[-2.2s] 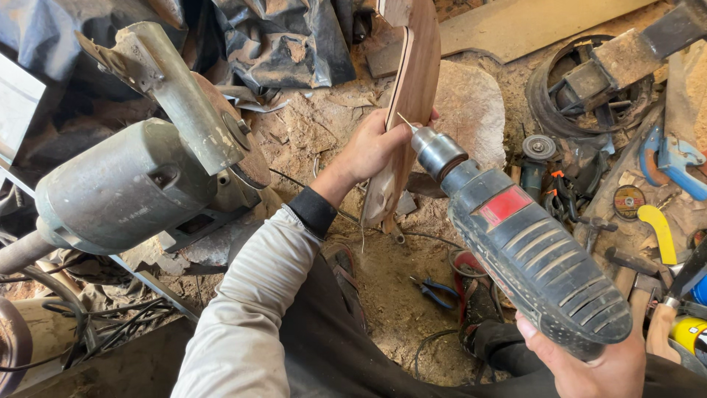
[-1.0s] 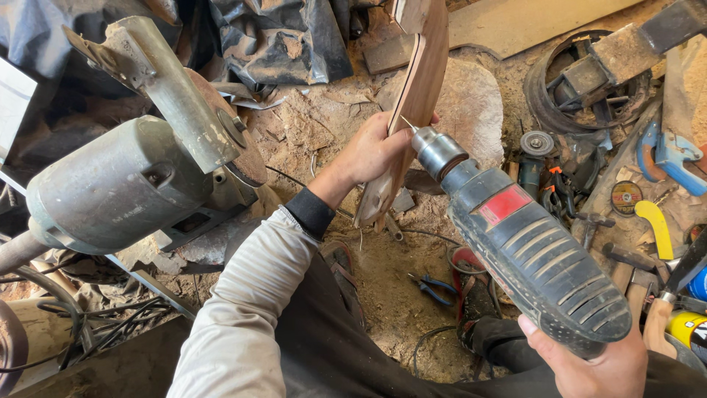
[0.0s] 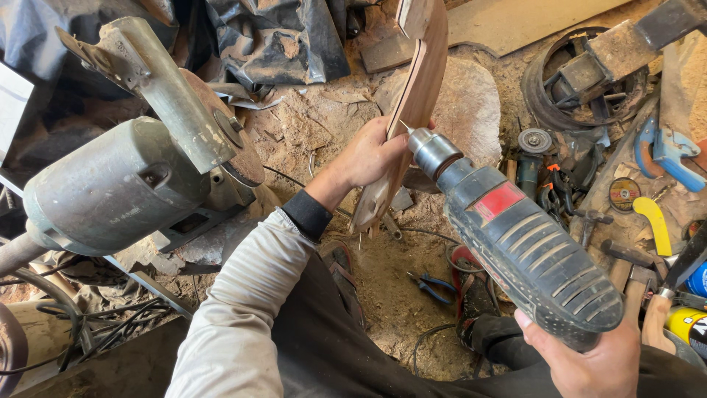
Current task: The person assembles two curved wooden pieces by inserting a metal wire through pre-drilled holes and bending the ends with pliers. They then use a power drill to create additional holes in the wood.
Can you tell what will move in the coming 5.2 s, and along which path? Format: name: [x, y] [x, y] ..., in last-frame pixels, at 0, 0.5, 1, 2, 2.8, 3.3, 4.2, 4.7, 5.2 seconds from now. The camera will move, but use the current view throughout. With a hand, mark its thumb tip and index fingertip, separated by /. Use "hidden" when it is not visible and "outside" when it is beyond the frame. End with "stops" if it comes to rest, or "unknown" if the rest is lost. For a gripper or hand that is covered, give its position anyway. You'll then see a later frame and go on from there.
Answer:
dark grey power drill with red label: [521, 243] [515, 241] [520, 239] [524, 248] [547, 255] stops
curved wooden piece assembly: [413, 113] [418, 116] [415, 113] [400, 113] [396, 142] [399, 143] stops
left hand: [413, 139]/[432, 129] [418, 147]/[424, 151] [415, 143]/[434, 133] [409, 130]/[422, 115] [420, 108]/[426, 102] [424, 118]/[429, 120] [424, 123]/[428, 130] [424, 123]/[426, 130] [423, 126]/[430, 135]
right hand: [528, 322]/[539, 287] [521, 317]/[527, 291] [525, 318]/[538, 284] [531, 329]/[545, 290] [535, 333]/[564, 287] [533, 333]/[550, 292] [534, 330]/[557, 285] stops

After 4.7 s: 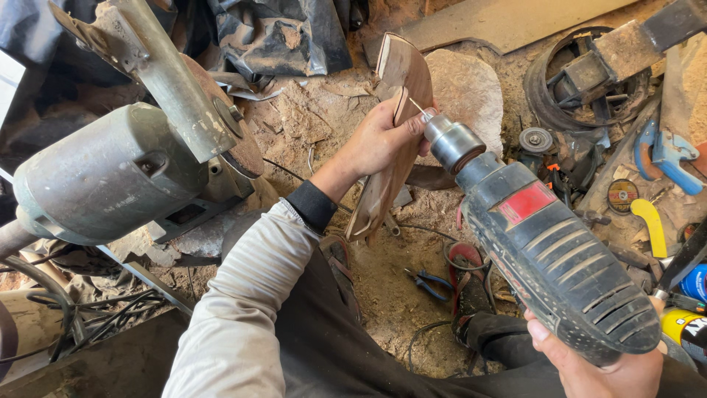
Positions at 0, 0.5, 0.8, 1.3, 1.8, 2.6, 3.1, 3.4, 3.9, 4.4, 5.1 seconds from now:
dark grey power drill with red label: [549, 250] [550, 250] [550, 251] [551, 251] [551, 251] [543, 232] [508, 188] [523, 190] stops
curved wooden piece assembly: [403, 140] [403, 142] [404, 142] [404, 142] [404, 142] [401, 141] [411, 116] [422, 113] [432, 116] [432, 120] [435, 124]
left hand: [430, 117]/[431, 124] [429, 120]/[435, 130] [428, 121]/[434, 127] [428, 122]/[434, 129] [427, 120]/[434, 125] [434, 114]/[433, 116] [442, 78]/[448, 66] [450, 79]/[457, 69] [460, 86]/[461, 79] [461, 93]/[459, 86] [463, 98]/[458, 98]
right hand: [536, 331]/[562, 284] [535, 329]/[563, 283] [535, 329]/[566, 282] [537, 329]/[563, 284] [538, 329]/[565, 282] [535, 313]/[547, 281] [504, 266]/[510, 258] [510, 275]/[517, 266] [515, 272]/[522, 266] [509, 269]/[514, 260] [513, 269]/[517, 260]

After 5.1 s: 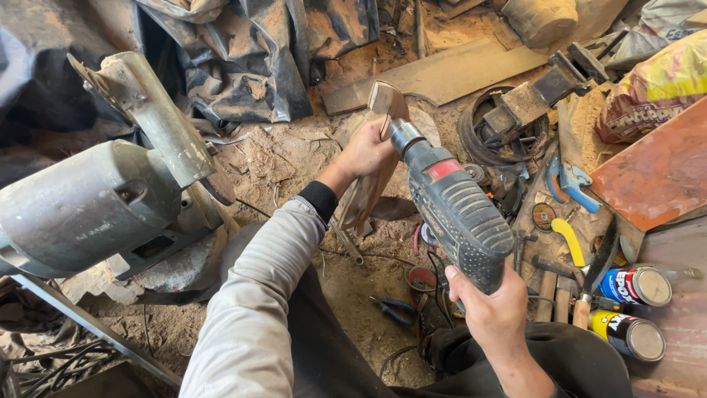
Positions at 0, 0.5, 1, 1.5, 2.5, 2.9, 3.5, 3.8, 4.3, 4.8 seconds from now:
dark grey power drill with red label: [456, 206] [456, 209] [480, 222] [489, 225] [459, 227] [459, 227] [471, 227] [467, 227] [459, 228] [458, 228]
curved wooden piece assembly: [383, 160] [379, 160] [374, 154] [368, 153] [371, 162] stops
left hand: [404, 139]/[400, 140] [400, 135]/[402, 129] [387, 115]/[386, 119] [370, 108]/[382, 109] [375, 118]/[388, 112] [376, 120]/[388, 113] [376, 120]/[387, 118] [378, 121]/[389, 114] stops
right hand: [452, 272]/[455, 264] [452, 276]/[454, 269] [470, 293]/[469, 282] [477, 295]/[480, 277] [457, 299]/[462, 284] [456, 300]/[462, 282] [464, 296]/[467, 284] [462, 297]/[464, 285] stops

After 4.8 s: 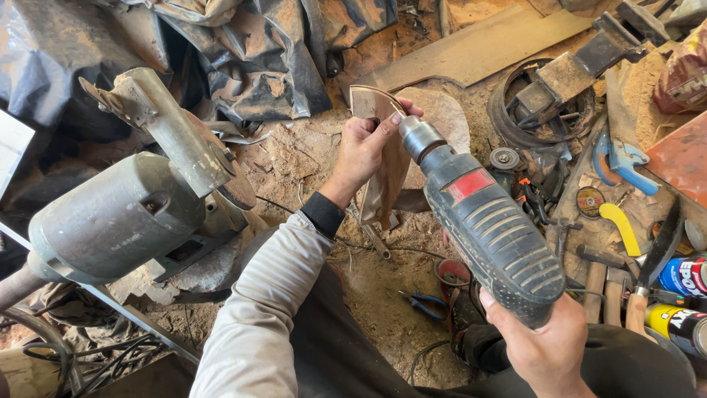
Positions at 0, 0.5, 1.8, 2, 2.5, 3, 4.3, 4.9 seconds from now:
left hand: [397, 118]/[409, 106] [401, 119]/[412, 109] [398, 107]/[405, 115] [401, 111]/[397, 126] [402, 117]/[389, 137] stops

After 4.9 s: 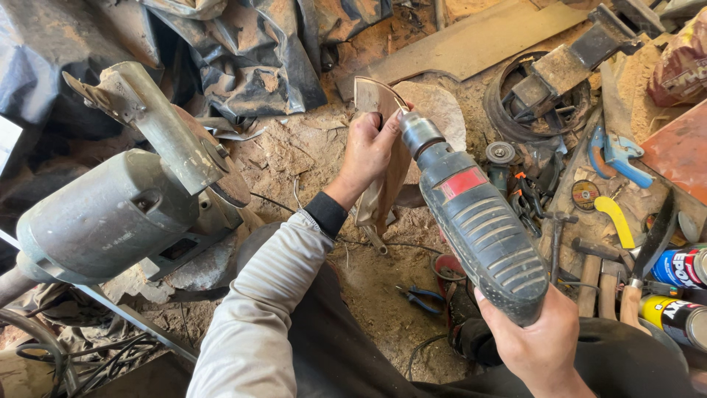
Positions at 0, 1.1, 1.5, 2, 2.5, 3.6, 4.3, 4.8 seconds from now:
dark grey power drill with red label: [481, 222] [477, 227] [466, 229] [465, 225] [466, 225] [506, 222] [461, 260] [495, 247]
curved wooden piece assembly: [394, 155] [390, 154] [390, 154] [396, 160] [393, 162] [355, 143] [296, 223] [310, 231]
left hand: [399, 116]/[383, 135] [401, 119]/[376, 139] [399, 120]/[375, 141] [404, 131]/[384, 147] [402, 129]/[384, 144] [310, 81]/[333, 75] [322, 288]/[334, 268] [312, 269]/[294, 240]
right hand: [481, 292]/[493, 274] [481, 298]/[488, 279] [475, 298]/[487, 273] [472, 291]/[486, 262] [474, 291]/[484, 266] [498, 301]/[503, 285] [470, 337]/[469, 311] [496, 326]/[493, 306]

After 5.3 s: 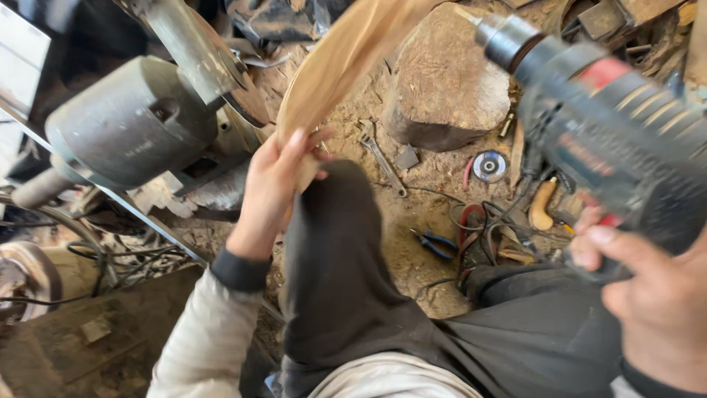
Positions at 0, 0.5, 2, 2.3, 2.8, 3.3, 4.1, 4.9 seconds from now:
dark grey power drill with red label: [619, 127] [502, 113] [453, 103] [451, 104] [450, 105] [451, 105] [445, 109] [448, 110]
curved wooden piece assembly: [337, 72] [431, 89] stops
left hand: [304, 141]/[316, 131] [422, 135]/[430, 136] [438, 140]/[449, 143] stops
right hand: [602, 230]/[595, 196] [526, 154]/[529, 149] [475, 126]/[473, 126] [474, 126]/[473, 126] [472, 127]/[467, 127] [473, 126]/[472, 128] [462, 131]/[462, 131] [465, 131]/[464, 133]

